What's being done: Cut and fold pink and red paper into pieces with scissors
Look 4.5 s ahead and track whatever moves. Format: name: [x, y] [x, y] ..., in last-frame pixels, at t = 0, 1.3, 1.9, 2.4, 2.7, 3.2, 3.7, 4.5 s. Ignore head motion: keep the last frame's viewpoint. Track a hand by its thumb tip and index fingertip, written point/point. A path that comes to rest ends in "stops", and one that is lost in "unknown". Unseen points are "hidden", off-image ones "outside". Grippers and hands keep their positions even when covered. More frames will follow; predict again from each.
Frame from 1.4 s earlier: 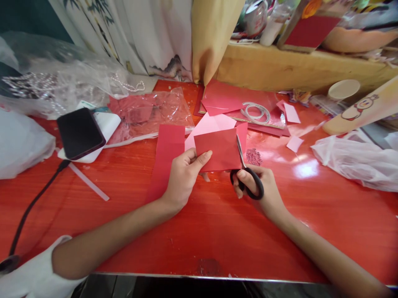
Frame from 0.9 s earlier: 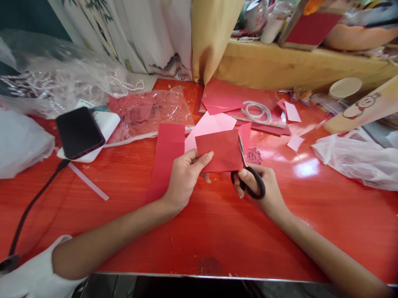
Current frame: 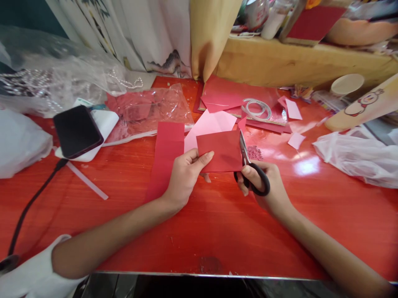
small red paper rectangle: [220, 151] [217, 176] [218, 178] [218, 178] [219, 178] [220, 178] [220, 177] [217, 194]
creased red paper offcut: [242, 125] [268, 150] stops
left hand: [214, 154]/[209, 164] [216, 173]/[210, 178] [216, 175]/[201, 178] [217, 175]/[211, 180] [218, 174]/[213, 180] [217, 174]/[215, 179] [218, 174]/[217, 179] [229, 188]/[229, 181]
right hand: [239, 166]/[242, 184] [234, 171]/[232, 155] [231, 176]/[229, 161] [232, 175]/[230, 161] [233, 174]/[231, 160] [233, 174]/[232, 160] [233, 173]/[232, 159] [230, 181]/[228, 167]

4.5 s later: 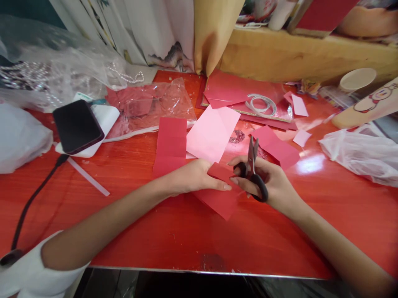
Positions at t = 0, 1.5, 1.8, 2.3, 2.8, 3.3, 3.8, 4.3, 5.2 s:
black-handled scissors: [252, 171] [251, 176] [250, 176] [249, 176] [248, 176] [246, 175] [246, 174] [246, 170] [258, 164]
small red paper rectangle: [221, 191] [223, 168] [222, 168] [221, 168] [221, 168] [220, 168] [219, 168] [218, 167] [219, 163]
left hand: [233, 186]/[233, 178] [228, 160]/[230, 159] [228, 160]/[229, 162] [229, 160]/[232, 163] [229, 161]/[231, 165] [229, 161]/[232, 167] [228, 160]/[230, 164] [225, 160]/[227, 159] [221, 154]/[222, 153]
right hand: [234, 179]/[232, 163] [246, 182]/[232, 183] [244, 182]/[234, 187] [241, 181]/[237, 189] [242, 181]/[237, 190] [236, 180]/[236, 190] [236, 179]/[237, 189] [237, 175]/[239, 182] [235, 174]/[240, 161]

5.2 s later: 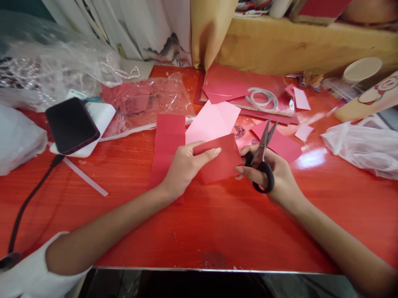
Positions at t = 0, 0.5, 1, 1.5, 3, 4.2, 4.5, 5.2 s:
black-handled scissors: [260, 161] [265, 152] [267, 147] [268, 146] [263, 151] [268, 153] [252, 163] [250, 169]
small red paper rectangle: [219, 160] [224, 159] [229, 160] [231, 160] [227, 172] [224, 164] [211, 140] [211, 138]
left hand: [222, 150]/[223, 150] [222, 153]/[218, 157] [221, 160]/[215, 169] [222, 162]/[217, 170] [223, 156]/[218, 162] [227, 162]/[228, 161] [211, 137]/[213, 136] [212, 137]/[213, 139]
right hand: [236, 171]/[241, 157] [242, 163]/[247, 150] [247, 154]/[250, 144] [247, 152]/[251, 143] [242, 159]/[245, 149] [247, 159]/[245, 150] [241, 168]/[234, 163] [238, 177]/[235, 176]

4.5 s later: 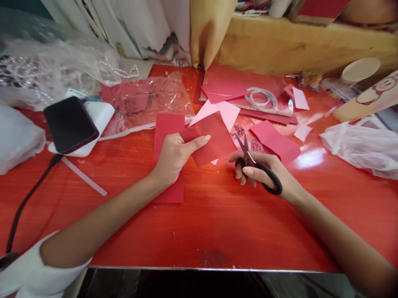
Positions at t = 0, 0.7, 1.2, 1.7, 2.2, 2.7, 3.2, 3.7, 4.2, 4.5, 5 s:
small red paper rectangle: [210, 139] [210, 138] [210, 138] [209, 137] [208, 136] [208, 136] [211, 139] [213, 142] [216, 145] [215, 145] [218, 148]
left hand: [211, 136]/[212, 136] [212, 136]/[212, 138] [211, 136]/[213, 138] [211, 135]/[212, 136] [210, 134]/[211, 135] [210, 133]/[211, 131] [213, 137]/[214, 136] [214, 139]/[217, 137] [217, 143]/[219, 142] [217, 144]/[219, 142] [219, 147]/[221, 146]
right hand: [240, 168]/[233, 163] [237, 176]/[234, 176] [236, 176]/[234, 176] [235, 177]/[237, 179] [234, 177]/[238, 179] [234, 177]/[241, 181] [235, 175]/[238, 178] [234, 175]/[236, 175] [235, 174]/[237, 174] [235, 175]/[238, 176] [236, 175]/[246, 182]

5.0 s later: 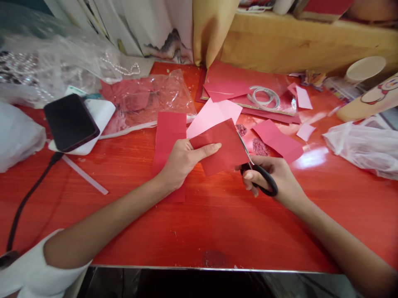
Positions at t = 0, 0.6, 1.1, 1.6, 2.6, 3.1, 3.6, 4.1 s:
black-handled scissors: [254, 166] [255, 167] [255, 167] [256, 167] [259, 156] [246, 177] [241, 182] [241, 182]
small red paper rectangle: [221, 147] [223, 153] [224, 155] [227, 158] [222, 155] [220, 154] [223, 158] [221, 158]
left hand: [223, 146]/[224, 146] [225, 149]/[227, 149] [227, 152]/[230, 153] [228, 156]/[232, 153] [224, 153]/[228, 150] [224, 151]/[225, 150] [222, 150]/[224, 151] [215, 143]/[217, 147]
right hand: [239, 175]/[249, 182] [242, 174]/[250, 183] [243, 175]/[249, 182] [244, 174]/[249, 182] [245, 160]/[245, 156] [247, 180]/[236, 164] [233, 167]/[237, 177] [231, 166]/[236, 174]

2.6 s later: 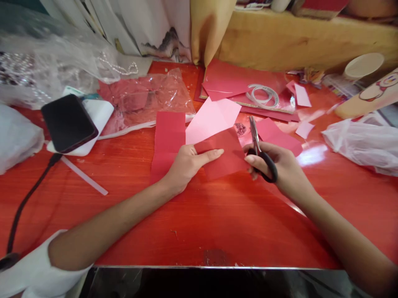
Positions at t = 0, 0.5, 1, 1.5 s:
black-handled scissors: [259, 155] [246, 176] [241, 180] [241, 180]
left hand: [223, 152]/[227, 149] [223, 150]/[224, 149] [222, 149]/[223, 150] [214, 142]/[216, 146]
right hand: [245, 158]/[245, 155] [247, 178]/[236, 163] [233, 166]/[237, 175] [230, 165]/[236, 173]

